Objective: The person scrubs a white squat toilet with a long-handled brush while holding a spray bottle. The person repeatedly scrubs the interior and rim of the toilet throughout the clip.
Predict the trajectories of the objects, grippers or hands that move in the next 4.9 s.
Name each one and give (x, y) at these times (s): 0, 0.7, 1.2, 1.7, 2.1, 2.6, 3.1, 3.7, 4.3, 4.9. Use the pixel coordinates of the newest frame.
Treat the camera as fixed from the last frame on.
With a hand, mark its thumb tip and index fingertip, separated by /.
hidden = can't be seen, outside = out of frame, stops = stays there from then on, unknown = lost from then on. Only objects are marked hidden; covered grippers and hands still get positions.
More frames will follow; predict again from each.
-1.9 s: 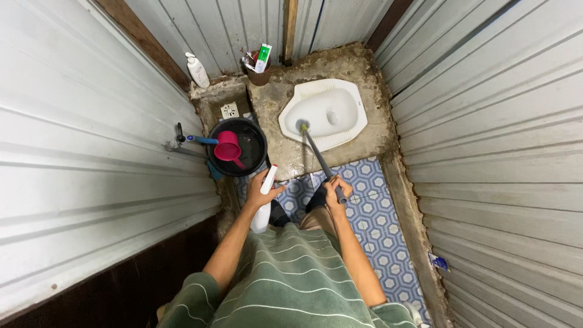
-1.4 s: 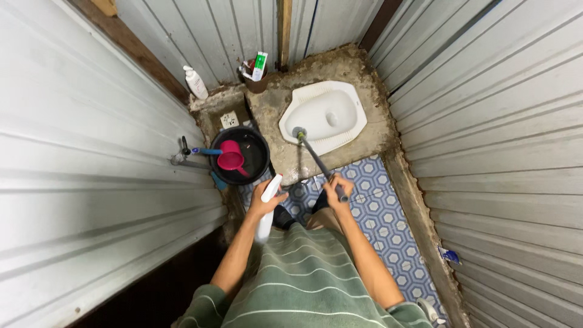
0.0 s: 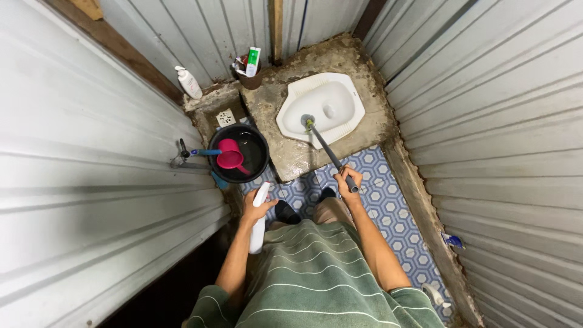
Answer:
long-handled gray scrub brush: (330, 153) (356, 158) (357, 156) (366, 155) (377, 158) (365, 175) (363, 181) (331, 193) (329, 194) (331, 207)
white spray bottle with red nozzle: (259, 217) (282, 222) (288, 215) (292, 209) (296, 201) (295, 201) (296, 213) (279, 218) (270, 220) (272, 228)
left hand: (278, 201)/(268, 195) (297, 206)/(285, 197) (304, 202)/(292, 188) (308, 194)/(297, 187) (304, 188)/(295, 183) (290, 190)/(283, 185) (295, 199)/(292, 196) (285, 204)/(281, 202) (278, 208)/(273, 204) (280, 215)/(274, 210)
right hand: (336, 174)/(343, 181) (366, 179)/(376, 185) (367, 179)/(376, 184) (376, 176)/(386, 183) (395, 164)/(400, 175) (377, 170)/(386, 178) (392, 183)/(394, 195) (356, 219)/(357, 222) (346, 217)/(353, 224) (343, 231)/(351, 238)

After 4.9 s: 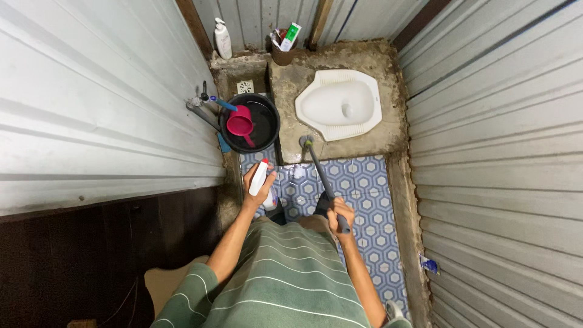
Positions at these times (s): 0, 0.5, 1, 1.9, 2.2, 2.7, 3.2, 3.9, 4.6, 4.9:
long-handled gray scrub brush: (324, 181) (327, 187) (346, 180) (347, 154) (371, 157) (374, 155) (352, 150) (343, 149) (339, 154) (357, 172)
white spray bottle with red nozzle: (262, 184) (262, 186) (263, 189) (299, 188) (309, 188) (315, 191) (321, 187) (310, 192) (278, 187) (272, 185)
left hand: (274, 174)/(270, 168) (276, 176)/(272, 170) (277, 179)/(273, 172) (310, 177)/(305, 173) (317, 175)/(312, 172) (322, 176)/(317, 173) (331, 174)/(325, 170) (320, 178)/(315, 175) (288, 174)/(284, 170) (283, 172)/(279, 168)
right hand: (330, 207)/(335, 215) (327, 216)/(334, 222) (371, 204)/(371, 211) (368, 175)/(369, 182) (398, 172)/(400, 180) (397, 166)/(398, 172) (373, 166)/(378, 172) (363, 166)/(367, 172) (371, 166)/(368, 171) (391, 183)/(389, 192)

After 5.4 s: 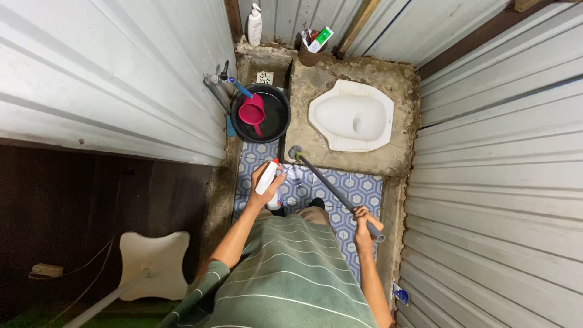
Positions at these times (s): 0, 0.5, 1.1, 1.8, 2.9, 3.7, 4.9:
long-handled gray scrub brush: (335, 192) (327, 196) (327, 187) (328, 181) (381, 187) (401, 192) (357, 174)
white spray bottle with red nozzle: (270, 184) (270, 185) (272, 187) (284, 186) (308, 202) (314, 210) (272, 179)
left hand: (284, 175)/(280, 169) (284, 175)/(280, 169) (286, 177)/(283, 171) (298, 179)/(295, 174) (325, 193)/(319, 186) (329, 206)/(324, 199) (289, 178)/(286, 172)
right hand: (359, 214)/(356, 220) (343, 218)/(346, 229) (338, 208)/(341, 219) (335, 211)/(338, 218) (394, 195)/(399, 204) (428, 205)/(429, 213) (367, 184)/(364, 190)

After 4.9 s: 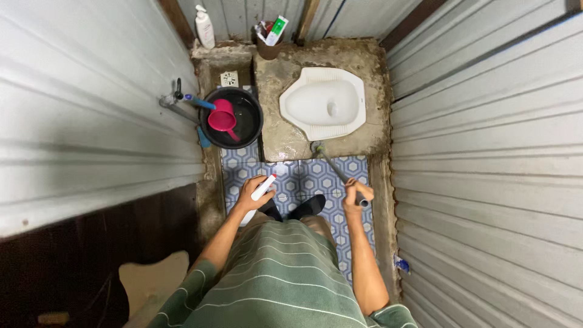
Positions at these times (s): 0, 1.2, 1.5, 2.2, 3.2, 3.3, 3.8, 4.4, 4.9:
long-handled gray scrub brush: (339, 174) (392, 162) (374, 163) (364, 173) (298, 187) (303, 187) (307, 181) (304, 175) (306, 163)
white spray bottle with red nozzle: (258, 197) (286, 178) (304, 170) (283, 168) (226, 168) (223, 169) (223, 173) (219, 167) (215, 163)
left hand: (273, 192)/(270, 186) (304, 175)/(300, 166) (321, 167)/(318, 157) (302, 169)/(299, 160) (248, 170)/(245, 160) (246, 170)/(243, 160) (244, 173)/(241, 164) (243, 168)/(239, 157) (238, 163)/(235, 153)
right hand: (351, 182)/(349, 189) (412, 169)/(408, 176) (403, 171)/(400, 177) (382, 182)/(376, 189) (328, 195)/(321, 202) (335, 196)/(328, 203) (327, 188)/(321, 195) (317, 181)/(311, 188) (314, 167)/(309, 172)

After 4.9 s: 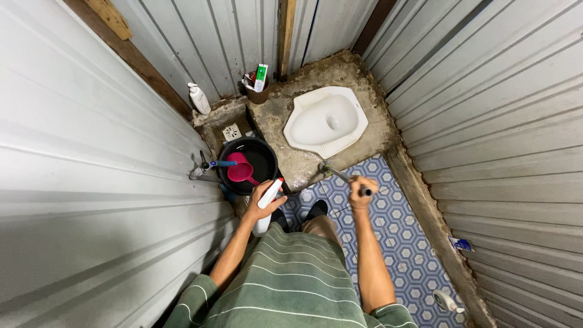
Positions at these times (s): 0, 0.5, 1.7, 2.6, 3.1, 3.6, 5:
long-handled gray scrub brush: (345, 179) (335, 172) (378, 178) (425, 159) (420, 151) (383, 172) (375, 181)
white spray bottle with red nozzle: (267, 205) (268, 204) (286, 204) (342, 179) (340, 175) (321, 180) (300, 204)
left hand: (286, 199)/(280, 190) (286, 199)/(280, 191) (303, 202)/(301, 192) (363, 177)/(356, 165) (363, 174)/(354, 162) (345, 181)/(334, 173) (323, 205)/(314, 197)
right hand: (354, 179)/(351, 186) (350, 172)/(348, 181) (389, 181)/(386, 187) (447, 162)/(443, 169) (429, 159)/(426, 167) (389, 191)/(385, 195) (367, 201)/(363, 204)

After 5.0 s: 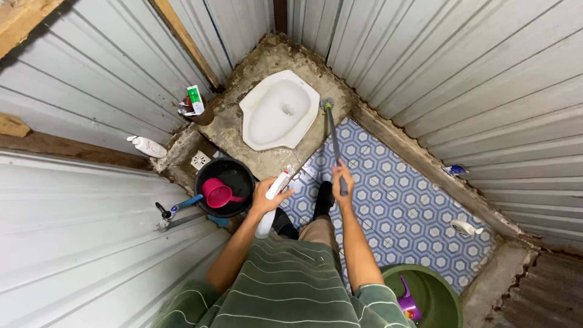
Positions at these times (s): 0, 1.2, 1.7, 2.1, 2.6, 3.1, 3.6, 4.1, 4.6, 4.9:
long-handled gray scrub brush: (335, 147) (326, 177) (339, 137) (367, 99) (342, 118) (343, 117) (299, 158) (350, 94) (359, 79) (373, 61)
white spray bottle with red nozzle: (271, 200) (277, 197) (276, 191) (296, 183) (312, 182) (305, 209) (310, 227) (332, 192) (361, 148) (360, 148)
left hand: (293, 191)/(283, 188) (295, 191)/(286, 186) (295, 181)/(285, 176) (309, 169)/(298, 158) (320, 165)/(309, 163) (310, 192)/(301, 191) (312, 209)/(303, 208) (330, 176)/(321, 177) (360, 130)/(350, 133) (360, 131)/(350, 132)
right hand: (336, 168)/(334, 173) (336, 191)/(337, 200) (364, 127)/(365, 138) (382, 88)/(382, 100) (362, 95)/(365, 105) (347, 104)/(349, 111) (302, 147)/(310, 153) (355, 77)/(363, 83) (364, 57)/(371, 62) (383, 35)/(386, 39)

